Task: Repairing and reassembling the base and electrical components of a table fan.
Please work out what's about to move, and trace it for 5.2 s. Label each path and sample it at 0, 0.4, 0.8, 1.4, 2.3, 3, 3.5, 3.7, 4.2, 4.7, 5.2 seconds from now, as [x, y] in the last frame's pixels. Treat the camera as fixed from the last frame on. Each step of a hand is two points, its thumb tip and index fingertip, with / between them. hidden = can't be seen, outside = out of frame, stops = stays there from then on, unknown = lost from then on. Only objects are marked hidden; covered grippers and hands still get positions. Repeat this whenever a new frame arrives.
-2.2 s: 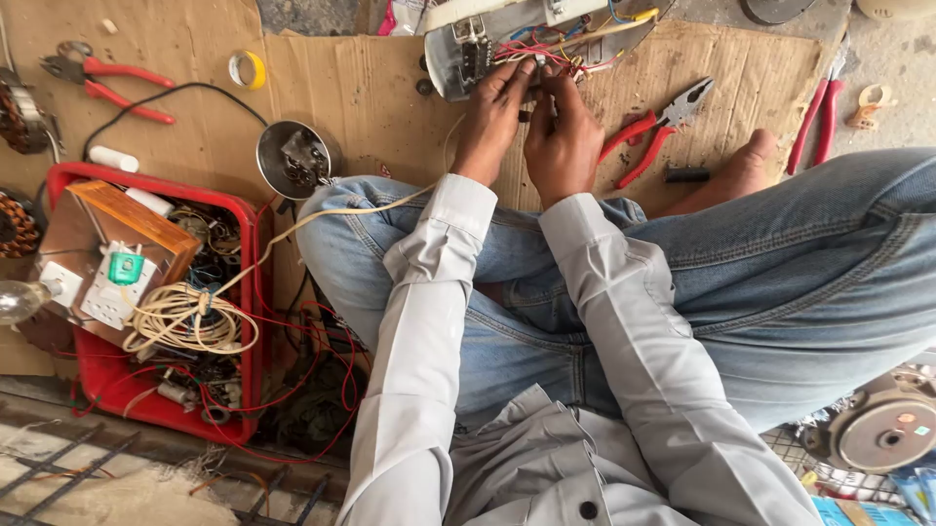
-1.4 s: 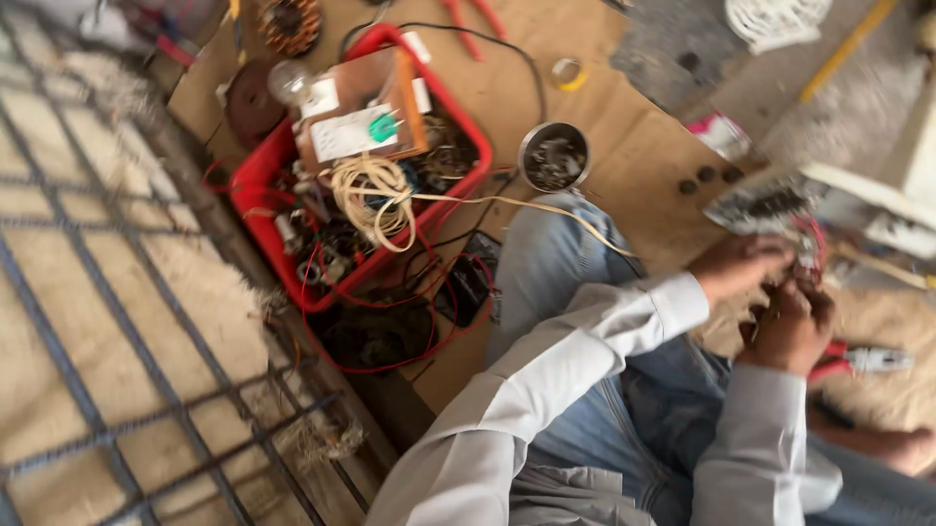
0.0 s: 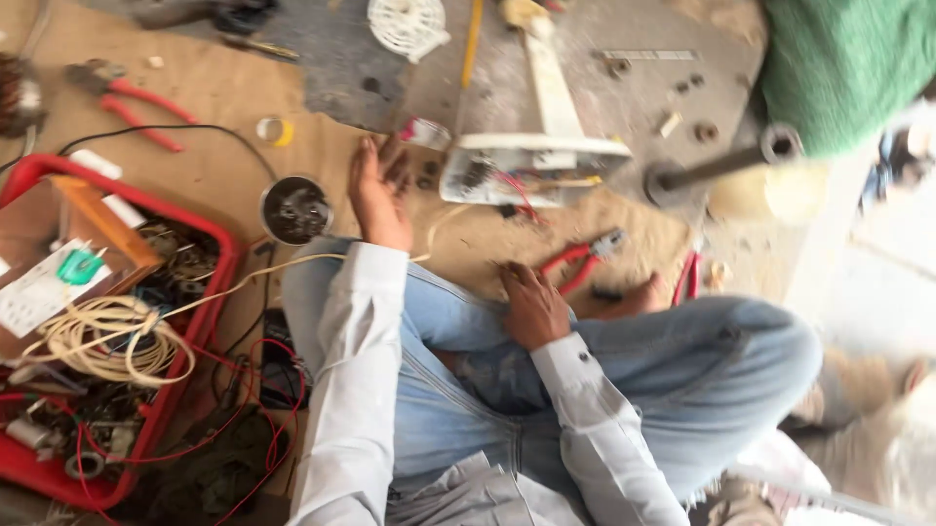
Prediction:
small yellow tester screwdriver: hidden [516, 265] hidden hidden [535, 276] [543, 275] [534, 275] stops
left hand: [363, 143]/[378, 134] [390, 137]/[397, 136] [380, 151]/[391, 152] [367, 143]/[392, 152] [279, 129]/[320, 112] [272, 158]/[303, 115] [262, 163]/[291, 118] [256, 164]/[286, 117] stops
right hand: [513, 312]/[503, 268] [519, 294]/[503, 270] [524, 298]/[507, 274] [529, 276]/[515, 255] [532, 284]/[523, 261] [534, 283]/[530, 260] [524, 282]/[523, 261] stops

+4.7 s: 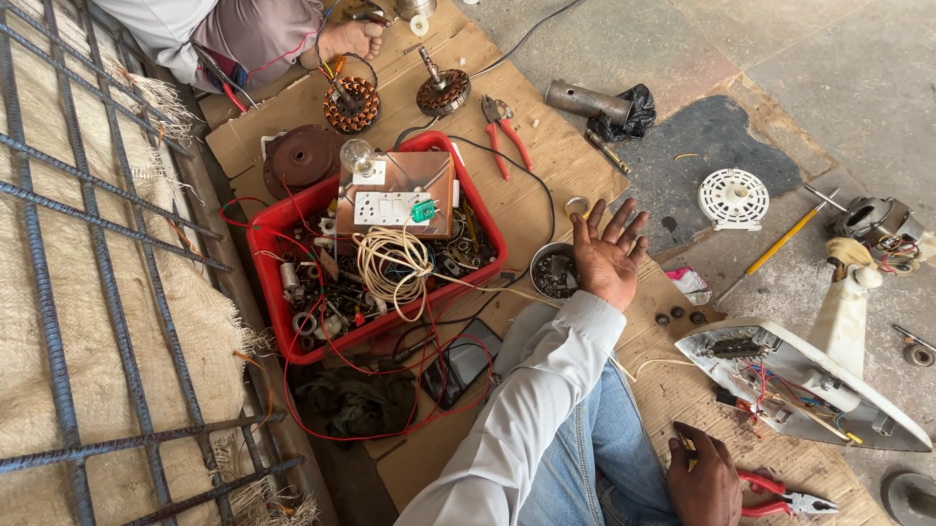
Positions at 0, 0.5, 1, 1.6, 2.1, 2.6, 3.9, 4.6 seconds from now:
small yellow tester screwdriver: [687, 443] [688, 444] [686, 443] [684, 444] [679, 441] [683, 442] [678, 440] [670, 435]
left hand: [570, 214]/[603, 199] [570, 214]/[604, 198] [569, 214]/[602, 198] [572, 216]/[604, 199] [564, 215]/[594, 196] [569, 213]/[600, 195] [563, 212]/[597, 195] [549, 201]/[581, 189]
right hand: [674, 441]/[682, 423] [674, 443]/[682, 423] [672, 441]/[680, 422] [671, 444]/[680, 424] [669, 438]/[675, 420] [668, 443]/[678, 423] [664, 439]/[672, 421] [654, 419]/[658, 402]

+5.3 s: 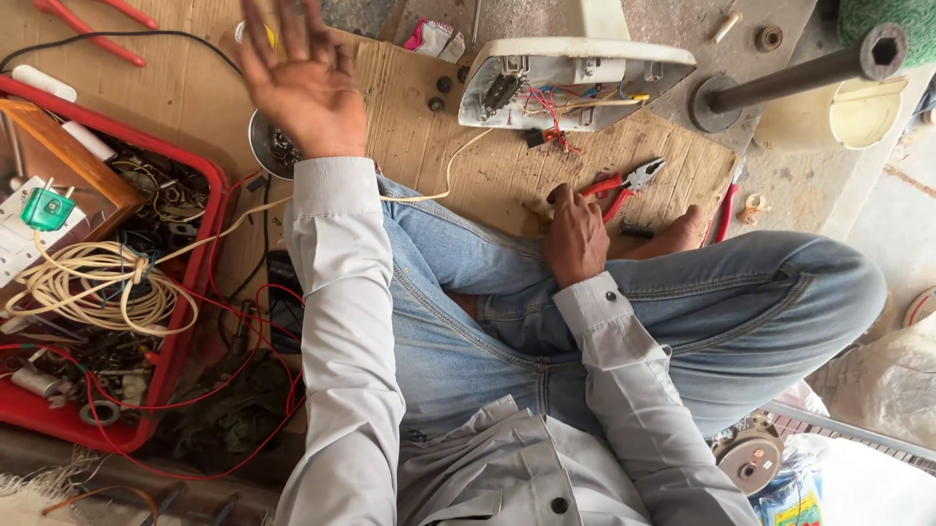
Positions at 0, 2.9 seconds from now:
white table fan body with open base: [570, 76] [618, 107]
left hand: [225, 53]/[249, 3] [601, 87]/[566, 66]
right hand: [550, 228]/[555, 203] [542, 149]/[532, 153]

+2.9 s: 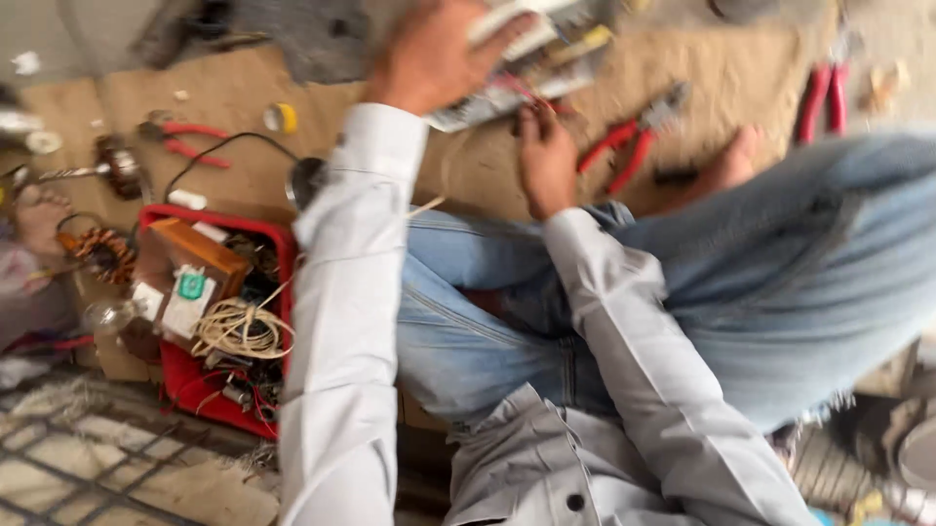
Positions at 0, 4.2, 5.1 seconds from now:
white table fan body with open base: [519, 51] [562, 41] [562, 41]
long screwdriver with green handle and yellow shaft: hidden [97, 466] [575, 266]
left hand: [522, 27]/[492, 16] outside/[65, 517] [503, 178]/[487, 144]
right hand: [522, 107]/[519, 113] [539, 218]/[531, 199] [602, 323]/[597, 269]

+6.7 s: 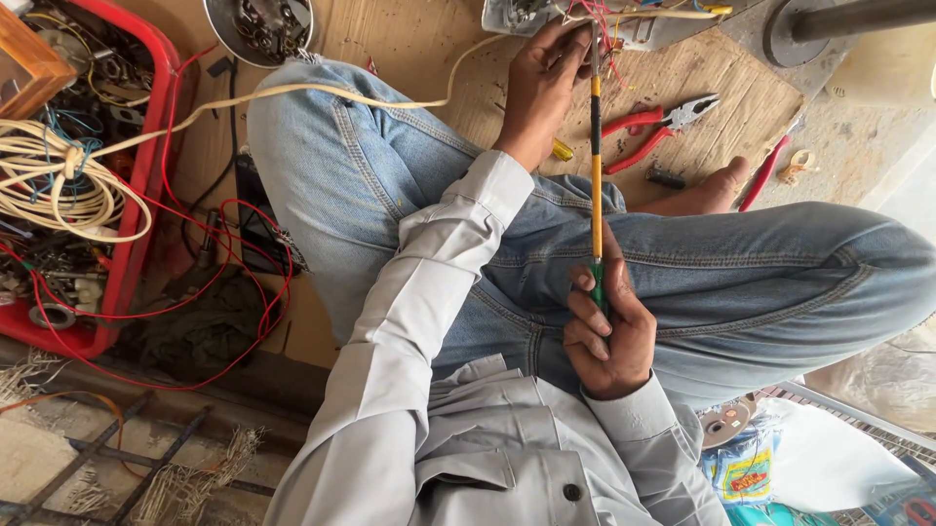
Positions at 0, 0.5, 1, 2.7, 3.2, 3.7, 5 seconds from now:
white table fan body with open base: [614, 15] hidden hidden outside outside outside outside
long screwdriver with green handle and yellow shaft: [597, 205] [593, 207] [584, 204] [597, 180] [595, 200] stops
left hand: [584, 37]/[594, 17] [577, 55]/[591, 58] [584, 50]/[588, 69] outside outside [612, 110]/[586, 108] [604, 111]/[616, 118]
right hand: [625, 266]/[604, 222] [614, 264]/[597, 222] [601, 241]/[580, 203] [600, 232]/[575, 237] [598, 241]/[571, 230] [572, 243]/[580, 217] [610, 242]/[578, 218]

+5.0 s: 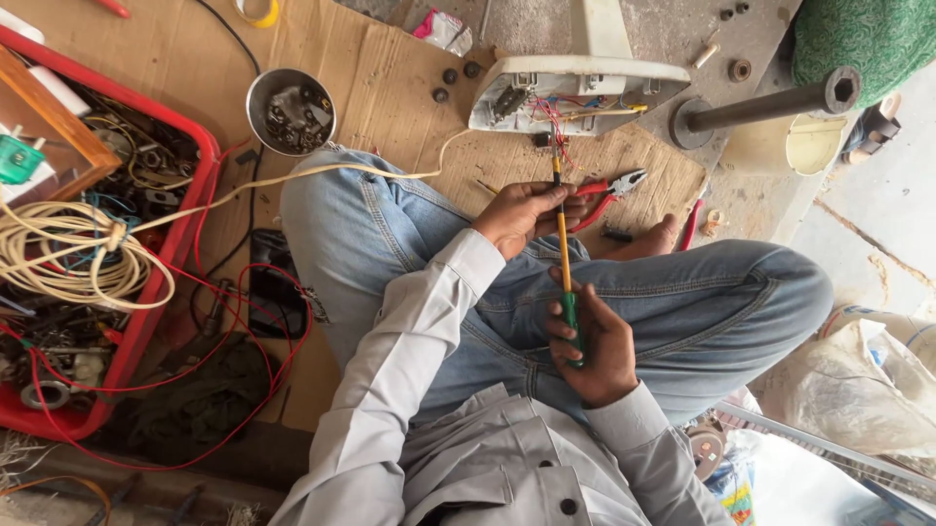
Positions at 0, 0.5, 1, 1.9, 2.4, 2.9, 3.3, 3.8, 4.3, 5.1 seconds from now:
long screwdriver with green handle and yellow shaft: [563, 256] [563, 253] [562, 257] [557, 259] [553, 305] [538, 286] stops
small black capacitor with wires: [541, 140] [541, 140] [541, 140] [544, 142] [535, 146] [555, 139] [573, 133] [567, 125] [565, 115] [569, 106]
left hand: [566, 187]/[575, 191] [567, 188]/[574, 194] [567, 191]/[569, 192] [544, 131]/[551, 123] [528, 132]/[533, 134] [542, 158]/[542, 153] [540, 168]/[548, 149] [525, 175]/[538, 145] [521, 163]/[525, 154] [535, 135]/[535, 128]
right hand: [586, 288]/[557, 272] [583, 285]/[556, 270] [581, 286]/[561, 270] [555, 296]/[553, 266] [557, 332]/[564, 286] [603, 156]/[598, 125] [574, 144]/[574, 122] [570, 136]/[570, 117] [570, 131]/[574, 112] [571, 121]/[561, 117]

